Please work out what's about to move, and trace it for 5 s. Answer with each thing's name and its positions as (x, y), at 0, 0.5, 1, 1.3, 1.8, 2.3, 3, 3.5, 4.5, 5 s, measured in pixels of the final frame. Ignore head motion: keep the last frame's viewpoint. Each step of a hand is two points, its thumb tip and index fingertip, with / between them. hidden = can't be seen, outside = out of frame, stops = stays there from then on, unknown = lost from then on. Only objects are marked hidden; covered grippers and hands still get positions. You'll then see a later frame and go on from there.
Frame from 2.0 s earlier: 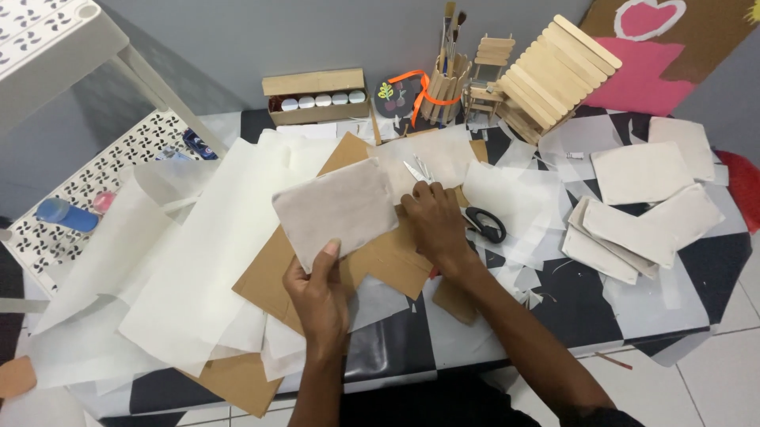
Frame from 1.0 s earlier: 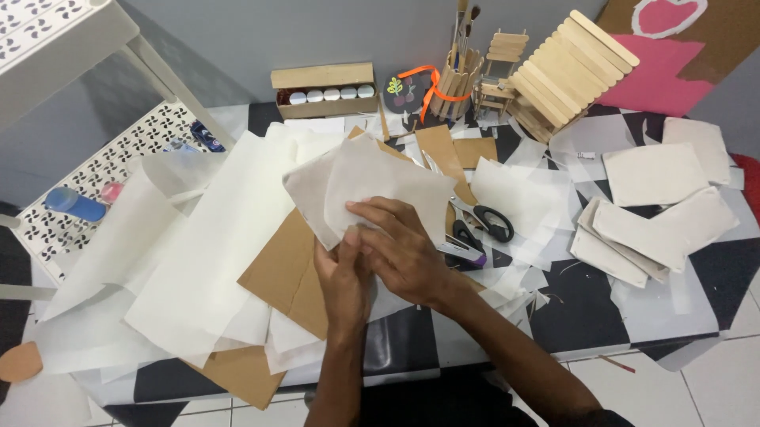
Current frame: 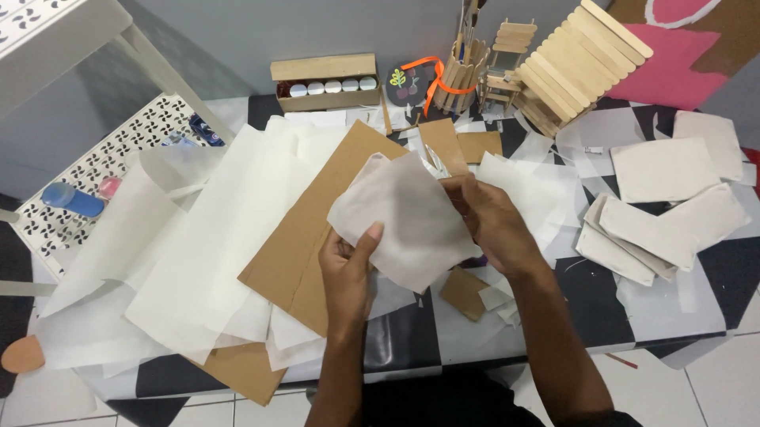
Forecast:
paper-covered cardboard rectangle: (389, 216) (392, 218) (382, 213) (370, 199) (403, 204) (416, 201) (410, 201) (404, 202) (436, 211) (434, 210)
translucent white paper sheet: (401, 222) (404, 229) (385, 213) (369, 207) (403, 206) (417, 216) (411, 215) (407, 222) (436, 224) (435, 225)
left hand: (381, 222)/(370, 206) (371, 222)/(383, 219) (349, 216)/(368, 205) (335, 232)/(366, 191) (375, 234)/(362, 191) (397, 234)/(380, 214) (392, 232)/(377, 225) (398, 237)/(382, 227) (412, 246)/(402, 248) (414, 248)/(404, 252)
right hand: (461, 172)/(426, 185) (446, 211)/(438, 201) (447, 216)/(445, 217) (389, 239)/(388, 229) (433, 217)/(434, 206) (449, 210)/(446, 200) (444, 213)/(440, 202) (424, 181)/(417, 173) (451, 180)/(449, 183) (449, 174)/(443, 164)

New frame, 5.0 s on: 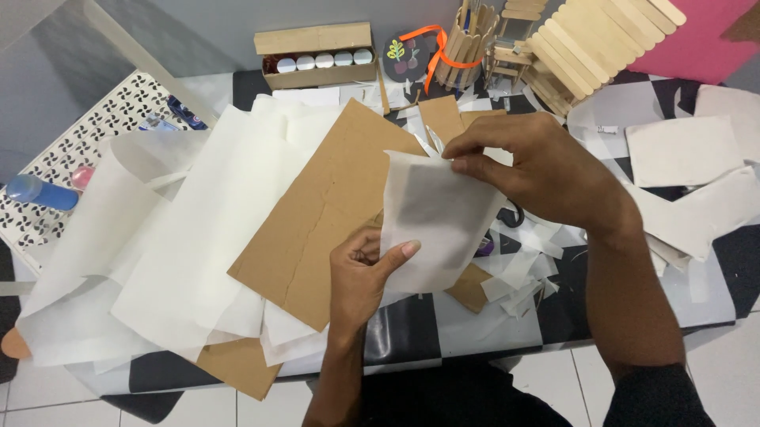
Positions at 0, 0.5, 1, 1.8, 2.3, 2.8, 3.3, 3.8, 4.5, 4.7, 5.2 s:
paper-covered cardboard rectangle: (437, 204) (436, 209) (443, 206) (414, 143) (377, 166) (379, 170) (427, 193) (399, 183) (388, 177) (388, 184) (401, 188)
translucent white paper sheet: (437, 221) (435, 224) (440, 222) (396, 123) (364, 142) (366, 145) (424, 175) (389, 156) (372, 148) (372, 152) (392, 159)
purple stapler: (483, 246) (483, 246) (483, 246) (483, 246) (483, 246) (483, 246) (483, 246) (483, 246) (429, 248) stops
left hand: (415, 243)/(403, 247) (412, 241)/(402, 242) (414, 243)/(409, 235) (405, 224)/(406, 209) (398, 219)/(395, 214) (394, 222)/(387, 213) (422, 254)/(417, 237) (402, 236)/(396, 223) (395, 232)/(390, 222) (398, 235)/(392, 224) (408, 239)/(402, 230)
right hand: (454, 165)/(447, 153) (455, 184)/(456, 174) (460, 180)/(462, 182) (446, 169)/(460, 182) (412, 207)/(415, 209) (411, 212)/(408, 211) (469, 189)/(468, 163) (501, 174)/(466, 173) (414, 258)/(416, 221) (414, 261)/(409, 213) (422, 257)/(419, 222)

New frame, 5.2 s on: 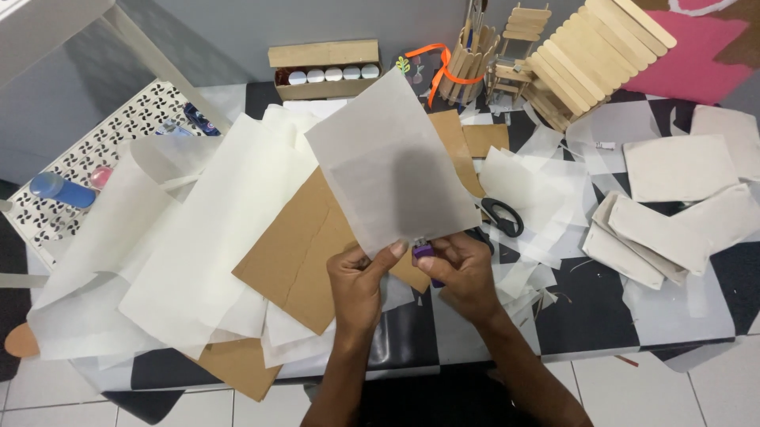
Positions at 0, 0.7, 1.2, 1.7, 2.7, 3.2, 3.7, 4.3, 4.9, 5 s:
paper-covered cardboard rectangle: (401, 192) (379, 197) (395, 245) (394, 189) (374, 195) (369, 203) (370, 202) (373, 182) (362, 164) (369, 168)
translucent white paper sheet: (393, 165) (379, 177) (398, 241) (400, 189) (376, 192) (370, 199) (371, 200) (375, 180) (360, 160) (366, 164)
purple stapler: (426, 254) (496, 217) (480, 212) (489, 211) (471, 217) (461, 228) (461, 229) (460, 226) (418, 232) (412, 237)
left hand: (407, 241)/(401, 233) (372, 248)/(364, 231) (349, 245)/(345, 236) (375, 239)/(391, 209) (394, 223)/(392, 200) (393, 231)/(392, 217) (393, 231)/(392, 218) (394, 233)/(384, 212) (384, 221)/(361, 198) (387, 223)/(366, 201)
right hand: (421, 261)/(418, 228) (482, 225)/(498, 190) (442, 235)/(483, 194) (451, 201)/(499, 184) (431, 212)/(482, 200) (426, 225)/(459, 207) (427, 226)/(458, 207) (425, 222)/(458, 200) (400, 253)/(420, 213) (399, 256)/(411, 209)

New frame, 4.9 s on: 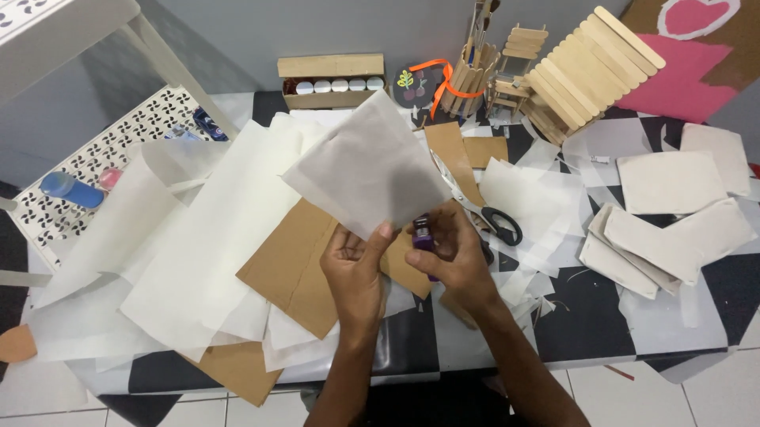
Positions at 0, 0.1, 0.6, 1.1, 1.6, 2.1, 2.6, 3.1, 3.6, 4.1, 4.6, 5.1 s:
paper-covered cardboard rectangle: (370, 170) (377, 174) (392, 186) (400, 183) (391, 182) (367, 189) (370, 193) (372, 198) (357, 192) (367, 203) (373, 205) (379, 208)
translucent white paper sheet: (368, 166) (375, 170) (391, 183) (399, 180) (390, 179) (365, 186) (367, 190) (371, 196) (355, 190) (366, 200) (372, 203) (378, 206)
purple stapler: (424, 236) (417, 241) (421, 248) (427, 248) (466, 233) (464, 236) (463, 231) (467, 236) (433, 235) (434, 246) stops
left hand: (390, 225)/(368, 203) (393, 226)/(372, 205) (399, 235)/(382, 210) (407, 232)/(396, 220) (392, 227)/(381, 201) (402, 229)/(400, 215) (408, 227)/(406, 214) (415, 228)/(410, 217) (401, 225)/(395, 205) (407, 230)/(403, 214) (414, 235)/(407, 213) (420, 235)/(406, 206)
right hand: (405, 257)/(424, 219) (404, 260)/(416, 215) (410, 263)/(418, 214) (410, 243)/(411, 228) (434, 226)/(452, 201) (428, 230)/(449, 206) (431, 224)/(449, 203) (435, 224)/(451, 210) (421, 254)/(421, 209) (421, 262)/(425, 223) (420, 263)/(421, 228) (426, 258)/(428, 229)

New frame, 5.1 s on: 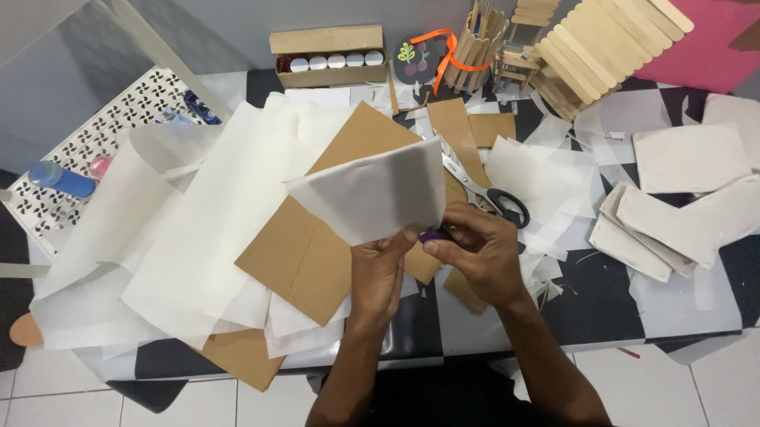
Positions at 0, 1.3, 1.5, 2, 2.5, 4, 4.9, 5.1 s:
paper-covered cardboard rectangle: (376, 195) (368, 182) (372, 183) (400, 186) (410, 168) (414, 176) (419, 183) (429, 189)
translucent white paper sheet: (375, 192) (367, 179) (370, 180) (402, 184) (410, 166) (413, 175) (418, 182) (428, 187)
purple stapler: (435, 236) (459, 219) (458, 225) (473, 207) (463, 223) (429, 235) (433, 233) (438, 227)
left hand: (420, 222)/(405, 191) (406, 223)/(397, 201) (407, 227)/(398, 208) (420, 233)/(411, 208) (426, 223)/(408, 200) (410, 220)/(392, 200) (413, 223)/(394, 200) (417, 226)/(400, 204)
right hand: (427, 245)/(429, 215) (428, 226)/(454, 190) (425, 225)/(456, 194) (440, 222)/(466, 184) (429, 220)/(457, 191) (415, 255)/(431, 204) (413, 250)/(429, 199) (420, 234)/(430, 194)

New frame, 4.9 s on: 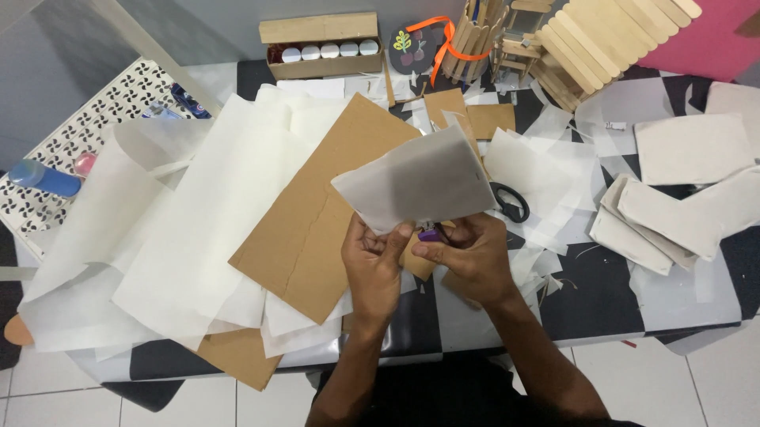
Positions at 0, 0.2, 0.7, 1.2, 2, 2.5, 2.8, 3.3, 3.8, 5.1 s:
paper-covered cardboard rectangle: (417, 180) (427, 186) (377, 167) (388, 169) (370, 182) (373, 188) (371, 191) (383, 192) (378, 210) (346, 191)
translucent white paper sheet: (416, 179) (425, 184) (375, 165) (388, 167) (370, 181) (373, 187) (371, 190) (383, 191) (378, 209) (346, 190)
left hand: (410, 222)/(391, 198) (415, 224)/(397, 202) (369, 214)/(348, 193) (373, 214)/(354, 188) (400, 216)/(403, 212) (404, 223)/(399, 208) (398, 213)/(394, 201) (405, 218)/(401, 209) (405, 228)/(410, 229) (389, 230)/(383, 217)
right hand: (411, 249)/(426, 195) (418, 233)/(428, 191) (404, 245)/(412, 208) (447, 201)/(443, 190) (426, 215)/(428, 204) (428, 215)/(434, 206) (427, 215)/(428, 202) (427, 212)/(425, 204) (419, 220)/(414, 213) (414, 251)/(414, 214)

